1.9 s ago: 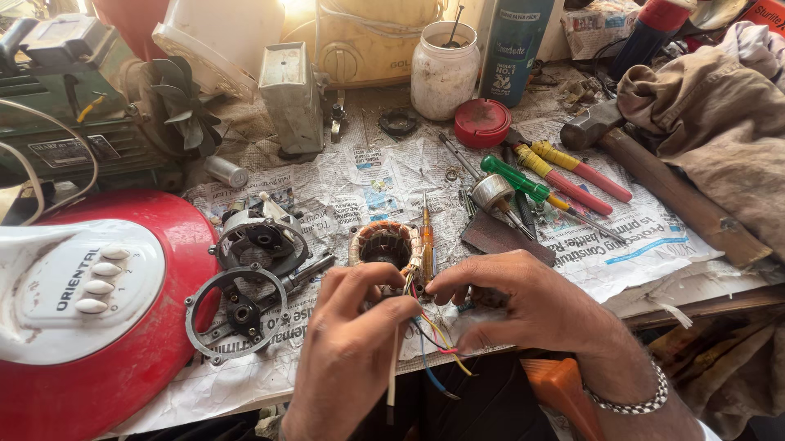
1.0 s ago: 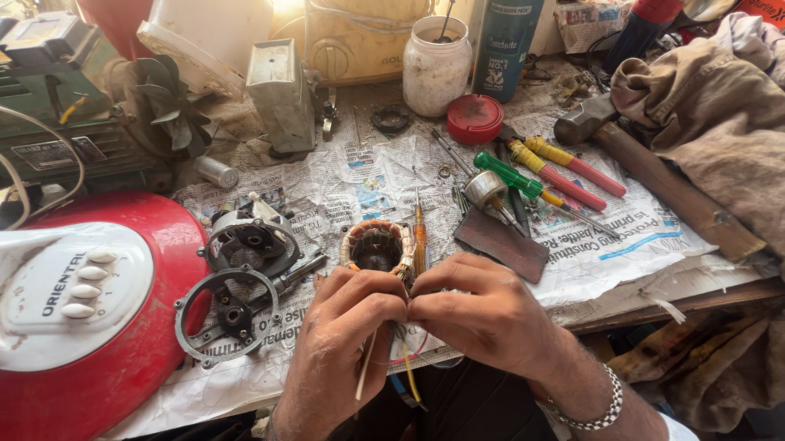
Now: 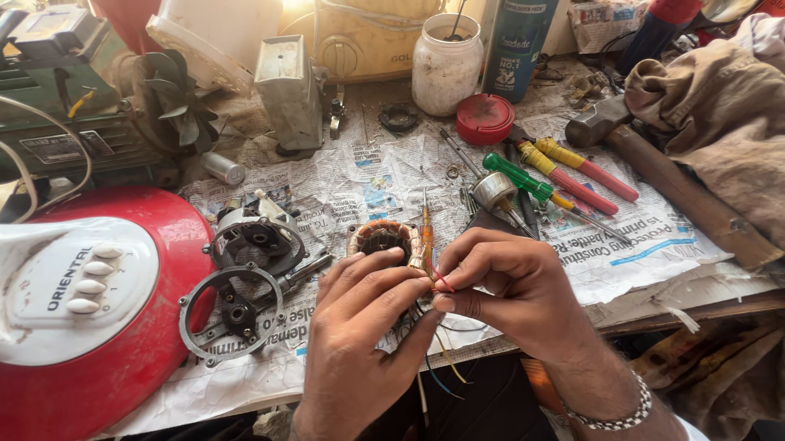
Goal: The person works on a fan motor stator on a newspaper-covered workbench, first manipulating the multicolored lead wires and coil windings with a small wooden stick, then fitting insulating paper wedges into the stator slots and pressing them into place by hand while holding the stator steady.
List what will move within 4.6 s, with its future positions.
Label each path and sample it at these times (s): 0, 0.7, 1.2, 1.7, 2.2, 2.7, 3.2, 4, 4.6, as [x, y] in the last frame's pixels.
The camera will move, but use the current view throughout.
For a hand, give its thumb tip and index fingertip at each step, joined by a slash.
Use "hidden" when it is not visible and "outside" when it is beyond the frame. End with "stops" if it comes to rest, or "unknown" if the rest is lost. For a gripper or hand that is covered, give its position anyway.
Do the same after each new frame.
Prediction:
left hand: [433, 313]/[424, 291] [415, 284]/[413, 270] [415, 282]/[416, 278] [423, 281]/[421, 280] [418, 283]/[424, 276] [420, 281]/[418, 281] [414, 281]/[417, 277] stops
right hand: [442, 304]/[449, 293] [431, 295]/[428, 291] [434, 290]/[429, 280] [508, 289]/[524, 281] [446, 300]/[427, 300] [431, 305]/[425, 304] [461, 321]/[458, 316] [441, 300]/[417, 313] [430, 294]/[421, 307]

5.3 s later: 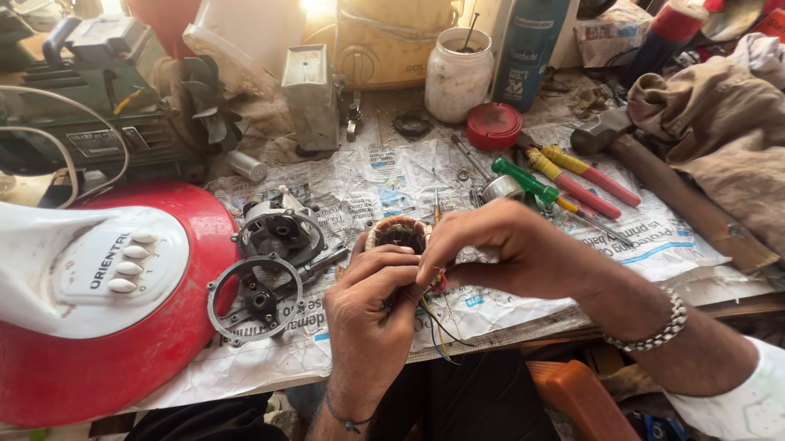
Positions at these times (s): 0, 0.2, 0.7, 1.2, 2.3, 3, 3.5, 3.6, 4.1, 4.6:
right hand: [441, 288]/[426, 280] [433, 294]/[427, 292] [432, 277]/[420, 269] [457, 270]/[449, 257] [438, 287]/[440, 274] [458, 280]/[459, 265] [445, 287]/[433, 261] [439, 293]/[426, 276] [435, 280]/[427, 272] [440, 273]/[435, 260]

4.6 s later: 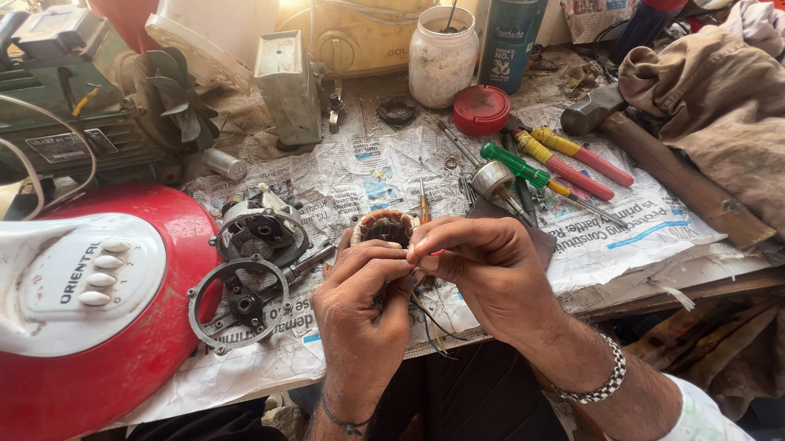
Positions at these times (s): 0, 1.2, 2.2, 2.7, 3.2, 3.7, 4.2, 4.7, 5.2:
left hand: [410, 269]/[411, 267] [410, 270]/[411, 265] [415, 270]/[415, 268] [419, 269]/[418, 269] [413, 269]/[414, 264] [411, 271]/[414, 268] [423, 278]/[414, 266] [414, 307]/[392, 246] [391, 306]/[393, 263]
right hand: [432, 265]/[426, 252] [428, 282]/[420, 261] [445, 261]/[442, 253] [491, 265]/[487, 219] [431, 277]/[423, 269] [449, 267]/[445, 266] [460, 244]/[425, 217] [471, 265]/[433, 238] [411, 298]/[415, 277]

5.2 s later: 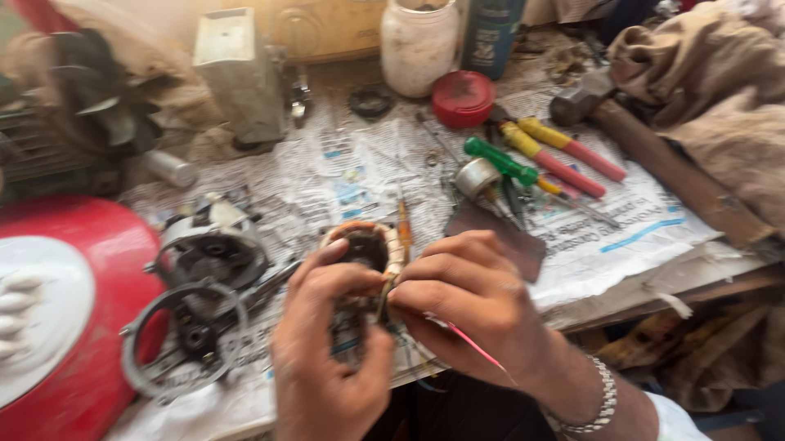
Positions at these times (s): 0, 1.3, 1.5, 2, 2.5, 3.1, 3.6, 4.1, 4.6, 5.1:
copper-wound motor stator with lead wires: [363, 260] [350, 257] [355, 255] [365, 251] [368, 250] [361, 251] [360, 252] [352, 255] [345, 262] [355, 265]
dirty beige cloth: [714, 98] [714, 98] [714, 98] [714, 98] [683, 66] [679, 94] [694, 75] [754, 111] stops
left hand: [370, 323]/[371, 277] [358, 311]/[362, 294] [374, 318]/[378, 295] [388, 305]/[390, 288] [389, 302]/[391, 285] [381, 305]/[381, 288] [380, 307]/[380, 289] [372, 307]/[371, 288] [355, 311]/[348, 297] [377, 338]/[363, 316]
right hand: [392, 313]/[395, 293] [386, 311]/[382, 290] [456, 248]/[449, 238] [725, 149]/[742, 127] [644, 109]/[655, 94] [692, 100]/[685, 70] [655, 128]/[667, 103] [588, 149]/[590, 131] [407, 255]/[379, 248] [390, 306]/[366, 283]

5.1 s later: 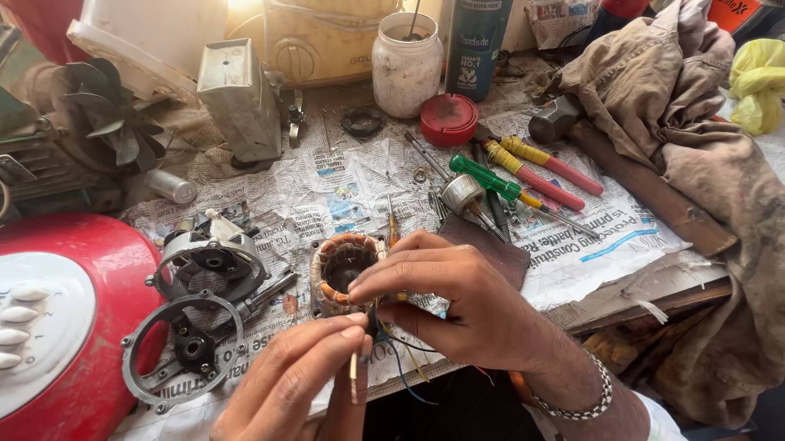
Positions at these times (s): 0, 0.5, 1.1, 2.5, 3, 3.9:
left hand: [369, 348]/[354, 326] [371, 316]/[353, 280] [380, 306]/[367, 292] [381, 322]/[394, 306] [383, 324]/[401, 306] [343, 328]/[296, 258]
right hand: [381, 317]/[358, 294] [381, 314]/[370, 298] [381, 316]/[378, 303] [424, 424]/[424, 393] [443, 369]/[462, 354] [411, 291]/[377, 233]

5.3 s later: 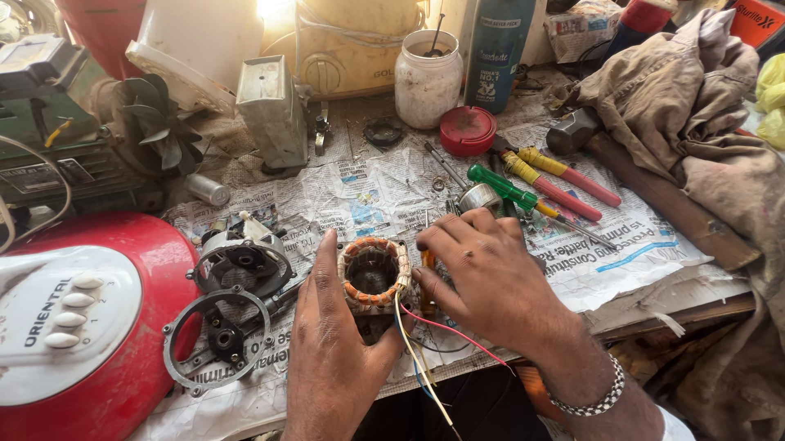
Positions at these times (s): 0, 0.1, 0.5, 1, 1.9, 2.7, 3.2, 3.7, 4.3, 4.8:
copper-wound motor stator with lead wires: [373, 277] [374, 278] [386, 292] [390, 295] [373, 289] [371, 287] [369, 286] [376, 288] [380, 294] [354, 297]
small amber tester screwdriver: [428, 257] [431, 260] [461, 233] [454, 229] stops
dark reddish-brown sandpaper piece: hidden hidden hidden [496, 256] [543, 237] [515, 223] [512, 225] [503, 226] [516, 223] [594, 179]
left hand: [409, 317]/[325, 229] [409, 320]/[327, 237] [417, 334]/[345, 251] [413, 335]/[354, 253] [402, 320]/[332, 243] [396, 324]/[333, 239] [394, 325]/[327, 243] [398, 326]/[350, 242] [392, 329]/[361, 256] [391, 317]/[319, 279]
right hand: [419, 272]/[425, 241] [423, 279]/[424, 238] [453, 241]/[449, 223] [478, 276]/[487, 238] [563, 210]/[521, 196] [546, 177]/[493, 186] [523, 198]/[497, 187] [507, 243]/[514, 202] [509, 236]/[530, 229] [592, 213]/[585, 136]

